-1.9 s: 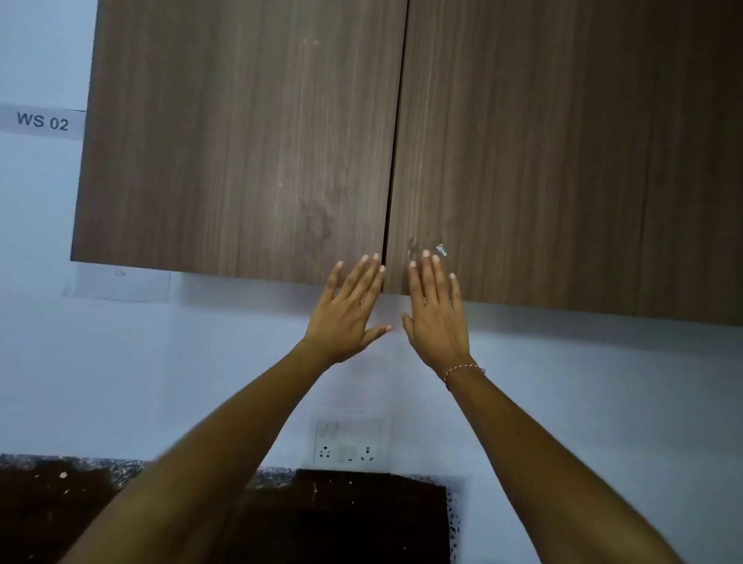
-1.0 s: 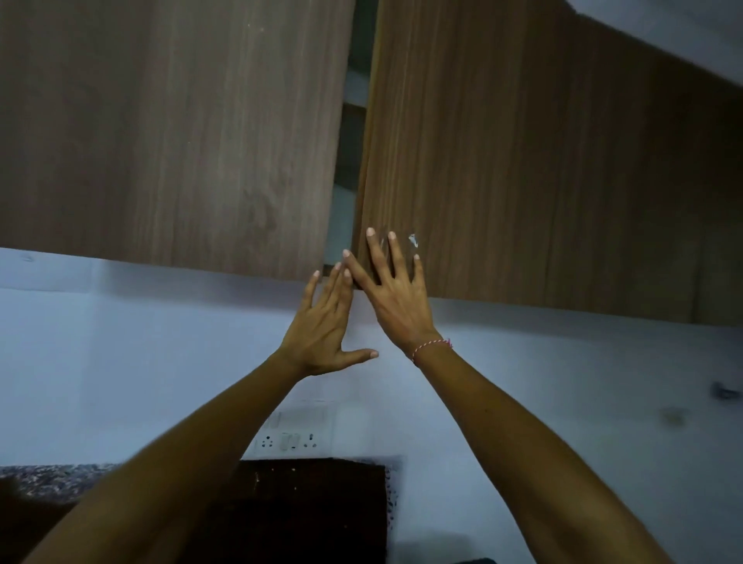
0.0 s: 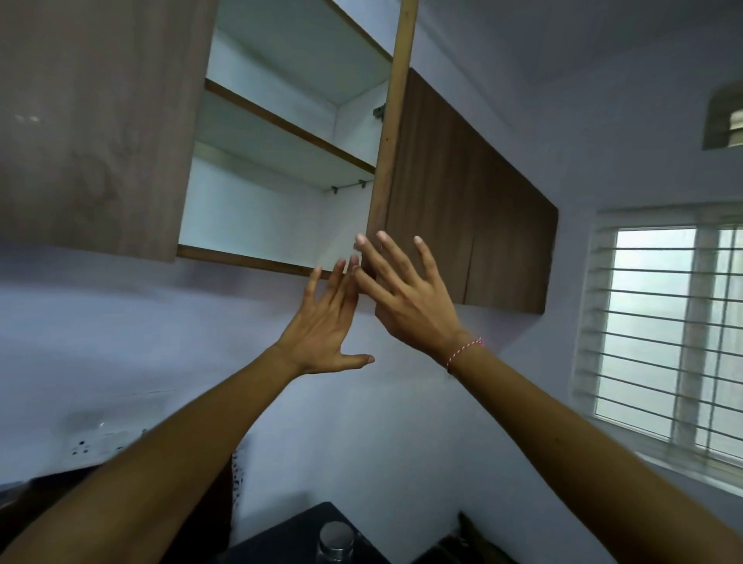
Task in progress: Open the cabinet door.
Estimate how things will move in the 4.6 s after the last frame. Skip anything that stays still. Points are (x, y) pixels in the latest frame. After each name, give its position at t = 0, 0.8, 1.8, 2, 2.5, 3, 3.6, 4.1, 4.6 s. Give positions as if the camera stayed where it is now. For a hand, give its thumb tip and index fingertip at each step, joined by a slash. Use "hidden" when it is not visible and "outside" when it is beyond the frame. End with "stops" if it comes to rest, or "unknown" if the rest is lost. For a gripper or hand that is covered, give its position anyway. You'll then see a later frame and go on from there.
wooden cabinet door with white inside: (390, 128) (458, 168) (479, 199) (463, 209) (463, 209) (463, 209) hidden hidden hidden
wooden cabinet door with white inside: (95, 126) (95, 126) (95, 126) (95, 126) (95, 126) (95, 126) (141, 125) (106, 33) outside
left hand: (379, 350)/(358, 264) (475, 359)/(488, 286) (511, 366)/(517, 315) (464, 366)/(472, 316) (267, 336)/(270, 284) (151, 292)/(139, 229) (136, 296)/(132, 233) (89, 324)/(83, 227) outside
right hand: (384, 287)/(356, 252) (519, 320)/(497, 281) (564, 353)/(548, 307) (498, 356)/(503, 311) (284, 335)/(309, 295) (139, 290)/(168, 242) (137, 250)/(180, 213) (103, 240)/(165, 190) outside

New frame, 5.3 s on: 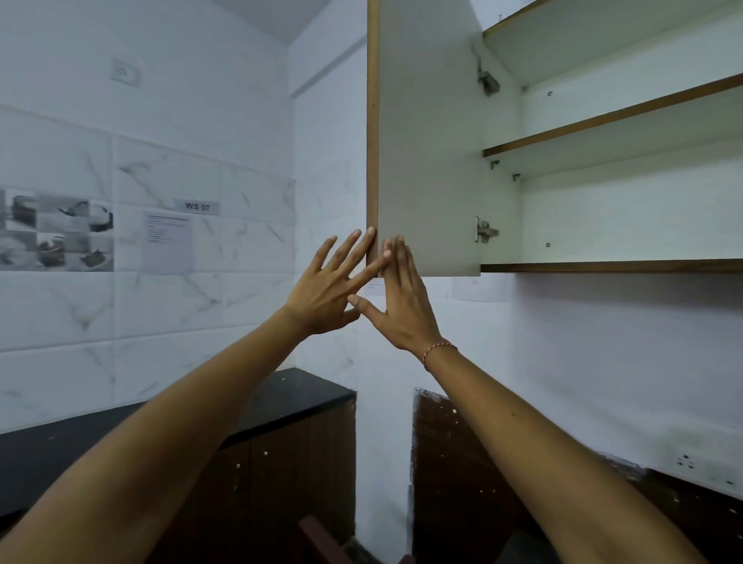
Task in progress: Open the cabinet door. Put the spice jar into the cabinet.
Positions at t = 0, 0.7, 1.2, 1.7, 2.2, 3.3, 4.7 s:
wooden cabinet door with white inside: (427, 140) (401, 164) (417, 218) stops
grey-lidded jar of black pepper: hidden hidden outside outside outside (550, 549) (570, 420)
left hand: (362, 307)/(378, 247) (330, 328)/(332, 267) (447, 473)/(452, 405) outside outside (512, 506)/(542, 534) (553, 437)/(555, 424)
right hand: (350, 293)/(389, 238) (321, 324)/(341, 274) (434, 451)/(451, 402) outside outside (542, 547)/(576, 547) (569, 446)/(587, 414)

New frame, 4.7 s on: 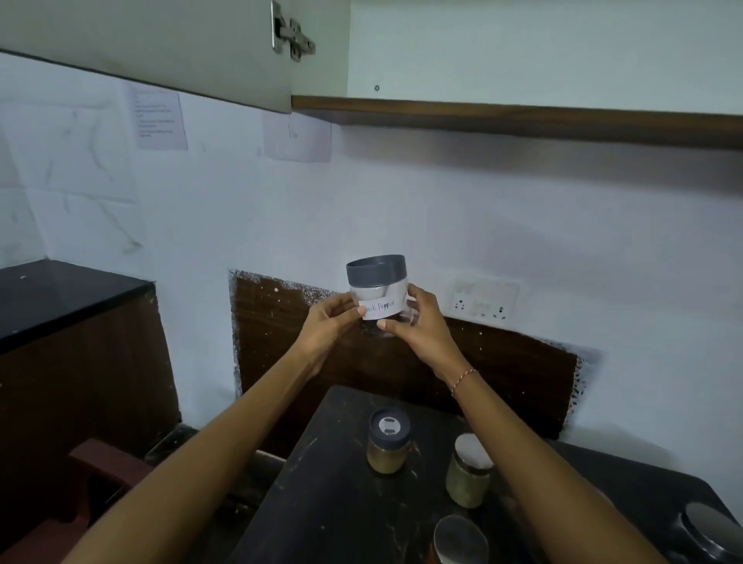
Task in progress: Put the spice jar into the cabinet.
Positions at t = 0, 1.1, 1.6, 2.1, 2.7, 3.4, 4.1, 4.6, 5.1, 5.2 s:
grey-lidded jar of black pepper: (380, 293) (360, 58) (355, 81) (354, 80) (348, 77) stops
grey-lidded jar of coriander powder: (389, 441) (389, 441) (389, 441) (389, 441) (389, 441) (389, 441) (375, 438) (382, 366) (386, 343) (383, 336)
left hand: (362, 312)/(365, 298) (322, 74)/(341, 70) (328, 85)/(334, 82) (319, 64)/(333, 67) (355, 220)/(347, 188) (377, 416)/(376, 390) (361, 408)/(368, 413) (381, 344)/(391, 355) (367, 334)/(379, 338) (363, 329)/(378, 330)
right hand: (377, 320)/(397, 283) (372, 84)/(371, 81) (370, 101)/(362, 95) (385, 61)/(385, 50) (364, 226)/(384, 191) (376, 434)/(399, 393) (370, 425)/(381, 398) (393, 352)/(392, 339) (373, 346)/(400, 320) (380, 335)/(394, 319)

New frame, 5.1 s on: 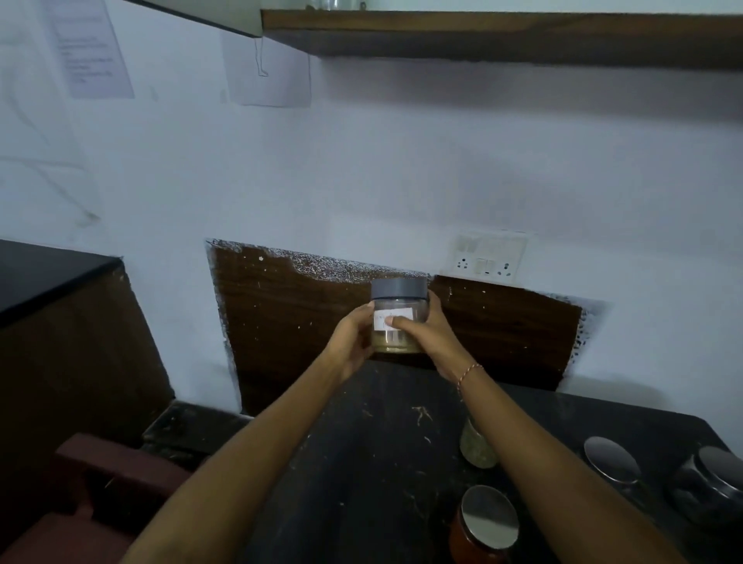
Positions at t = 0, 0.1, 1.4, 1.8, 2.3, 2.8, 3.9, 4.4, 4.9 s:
grey-lidded jar of coriander powder: (398, 315) (396, 309) outside outside outside outside hidden hidden hidden
left hand: (377, 308)/(390, 310) (373, 303)/(390, 302) outside outside outside outside (485, 448)/(487, 400) (488, 522)/(498, 483) (482, 490)/(486, 482)
right hand: (386, 321)/(412, 289) (394, 308)/(406, 288) outside outside (407, 5)/outside outside (481, 425)/(498, 390) (480, 520)/(502, 481) (461, 524)/(494, 479)

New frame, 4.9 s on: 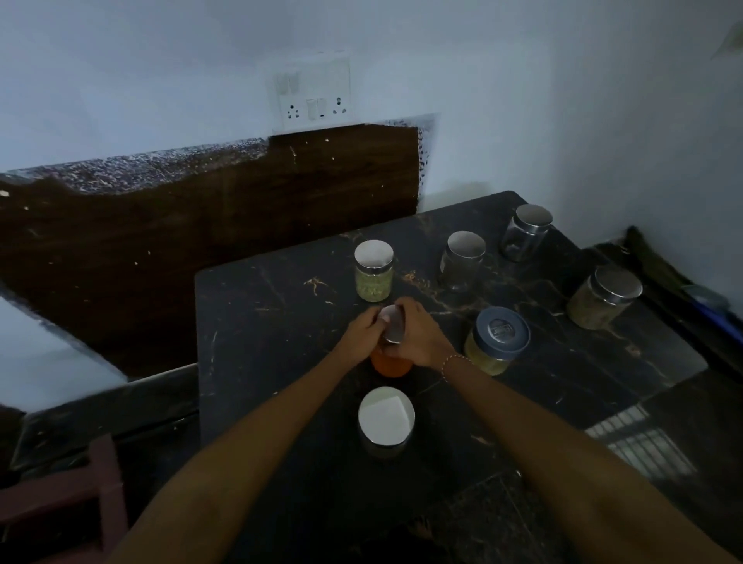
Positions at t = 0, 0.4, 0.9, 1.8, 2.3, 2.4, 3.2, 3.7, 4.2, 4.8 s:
steel-lidded jar of red chilli powder: (392, 342) (381, 299) (376, 254) (319, 136) outside outside outside outside outside outside
left hand: (386, 315)/(387, 308) (371, 257)/(383, 260) (352, 216)/(381, 227) (301, 151)/(301, 135) outside outside outside outside outside outside
right hand: (379, 348)/(392, 302) (384, 290)/(379, 253) (390, 237)/(383, 217) (336, 162)/(336, 131) outside outside outside outside outside outside

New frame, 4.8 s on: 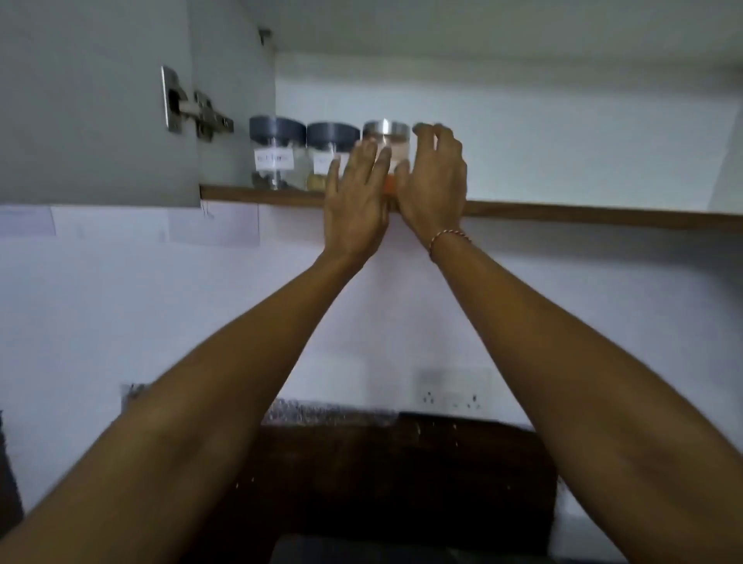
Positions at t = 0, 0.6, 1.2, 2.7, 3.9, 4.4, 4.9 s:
steel-lidded jar of cinnamon: outside outside outside outside (521, 193) (482, 117) (448, 158)
left hand: (381, 181)/(382, 144) outside/(405, 535) outside outside (498, 192)/(479, 181) (441, 137)/(439, 118) (433, 172)/(443, 166)
right hand: (412, 156)/(419, 126) outside/(471, 535) outside outside (534, 211)/(531, 190) (490, 128)/(495, 112) (456, 175)/(456, 168)

